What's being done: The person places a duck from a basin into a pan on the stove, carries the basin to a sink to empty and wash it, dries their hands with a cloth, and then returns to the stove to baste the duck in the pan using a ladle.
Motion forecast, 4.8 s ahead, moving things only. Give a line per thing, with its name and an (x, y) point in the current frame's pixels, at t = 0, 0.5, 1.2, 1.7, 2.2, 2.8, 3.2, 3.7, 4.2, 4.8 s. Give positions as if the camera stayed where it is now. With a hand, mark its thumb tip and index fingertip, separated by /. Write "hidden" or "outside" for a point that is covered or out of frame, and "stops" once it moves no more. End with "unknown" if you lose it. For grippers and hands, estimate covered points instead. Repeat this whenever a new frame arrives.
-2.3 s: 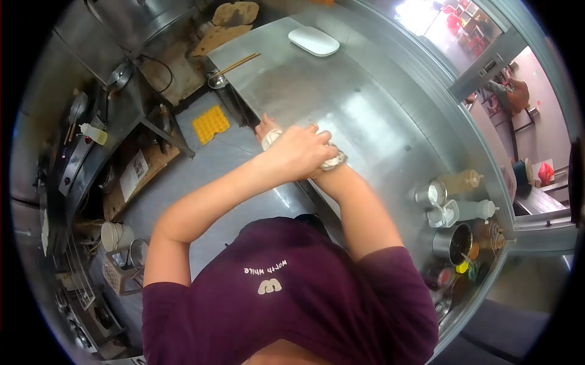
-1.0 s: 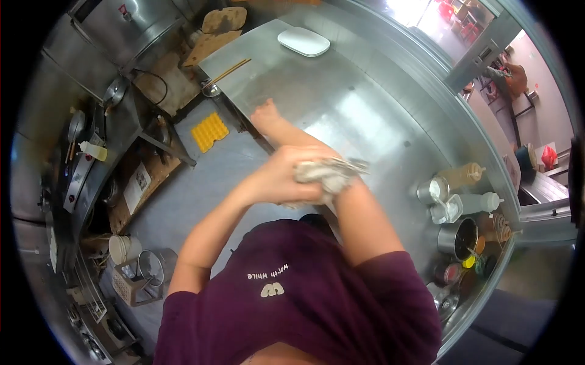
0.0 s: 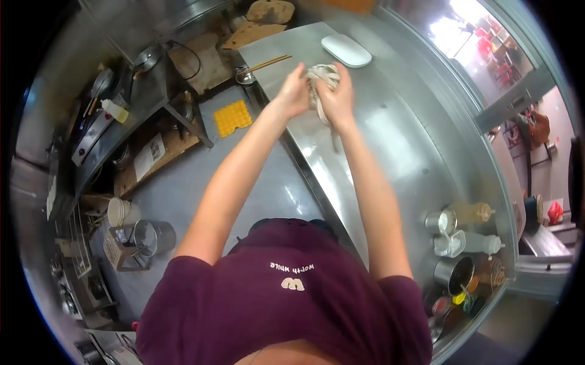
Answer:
off-white cloth: (322, 84) (216, 176) (332, 167) (471, 175) (471, 195) (450, 194) hidden hidden hidden hidden
left hand: (298, 66)/(322, 73) (280, 71)/(288, 70) (248, 26)/(250, 27) (281, 85)/(287, 83) (284, 103)/(288, 105) (211, 167)/(215, 168) (159, 231)/(164, 231) (146, 218)/(149, 217) (153, 234)/(156, 234) (98, 214)/(100, 214)
right hand: (314, 83)/(331, 65) (239, 187)/(222, 164) (284, 128)/(270, 130) (431, 159)/(438, 153) (453, 192)/(456, 193) (312, 130)/(315, 123) (206, 162)/(209, 157) (152, 138)/(154, 135) (87, 137)/(89, 136) (82, 115)/(84, 118)

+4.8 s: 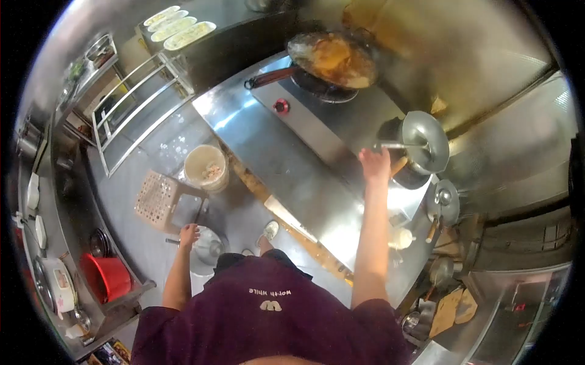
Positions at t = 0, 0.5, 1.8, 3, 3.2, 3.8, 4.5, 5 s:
long-handled metal ladle: (404, 146) (406, 143) (383, 58) (353, 38) (344, 37) (344, 46) (382, 96) (372, 100)
left hand: (195, 227)/(198, 228) (197, 209)/(199, 214) (194, 175)/(196, 178) (194, 174)/(193, 177) (194, 174)/(194, 177) (195, 176)/(195, 179) (201, 168)/(202, 173) (202, 172)/(204, 176)
right hand: (384, 148)/(375, 150) (393, 132)/(388, 133) (401, 62)/(402, 62) (378, 32)/(376, 29) (371, 32)/(369, 28) (372, 52)/(370, 45) (410, 104)/(415, 98) (408, 112)/(408, 105)

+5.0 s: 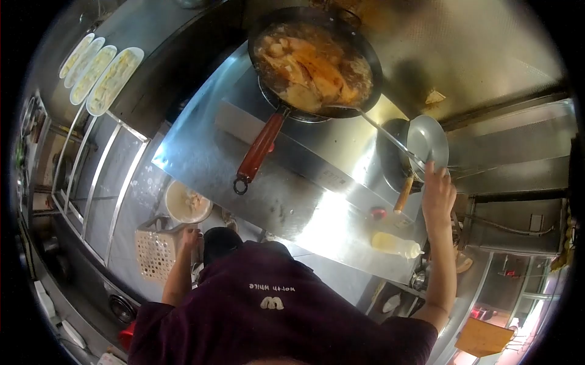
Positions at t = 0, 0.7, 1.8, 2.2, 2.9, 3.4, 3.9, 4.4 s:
long-handled metal ladle: (379, 129) (382, 121) (339, 86) (320, 66) (315, 79) (318, 92) (388, 103) (390, 117)
whole duck: (317, 70) (311, 57) (300, 53) (310, 57) (315, 57) (317, 63) stops
right hand: (434, 175)/(436, 165) (427, 161)/(429, 155) (389, 131)/(397, 127) (363, 109)/(370, 102) (349, 116)/(356, 111) (370, 135)/(371, 129) (414, 158)/(423, 156) (410, 162)/(418, 162)

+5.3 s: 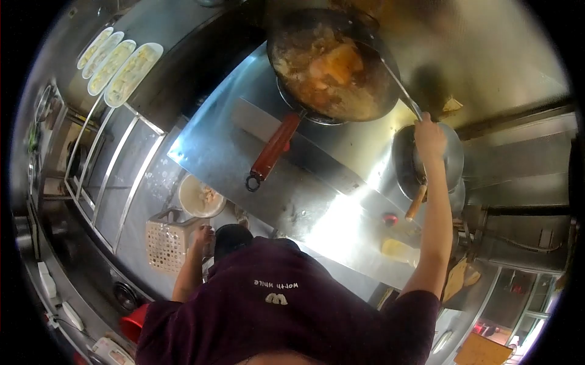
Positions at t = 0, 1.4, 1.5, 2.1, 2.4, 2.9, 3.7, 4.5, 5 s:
long-handled metal ladle: (398, 80) (376, 57) (384, 67) (357, 121) (366, 126) (388, 124) (435, 179) (430, 182) (430, 182)
left hand: (208, 225)/(211, 227) (209, 222)/(211, 225) (209, 224)/(212, 227) (216, 216)/(217, 217) (214, 224)/(215, 226) (214, 221)/(216, 223) (223, 218)/(225, 219) (266, 174)/(264, 181) (270, 139)/(275, 144)
right hand: (418, 122)/(425, 123) (397, 93)/(406, 92) (407, 113)/(417, 114) (393, 173)/(402, 176) (399, 175)/(408, 177) (404, 177)/(411, 183) (434, 216)/(425, 214) (449, 239)/(445, 232) (434, 289)/(435, 284)

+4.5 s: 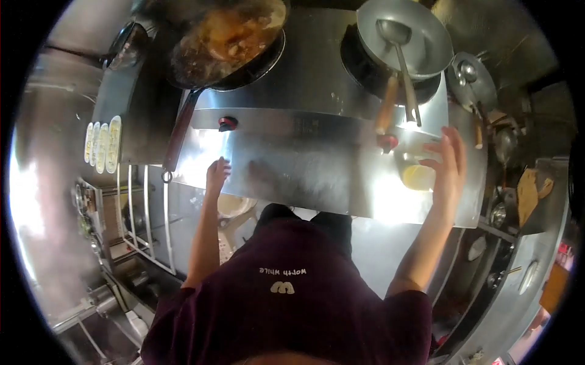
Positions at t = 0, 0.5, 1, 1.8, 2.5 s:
left hand: (220, 158)/(228, 163) (222, 125)/(227, 127) (218, 119)/(226, 124) stops
right hand: (451, 138)/(449, 129) (469, 230)/(471, 220) (474, 230)/(475, 223) (467, 224)/(468, 219) (465, 222)/(466, 217)

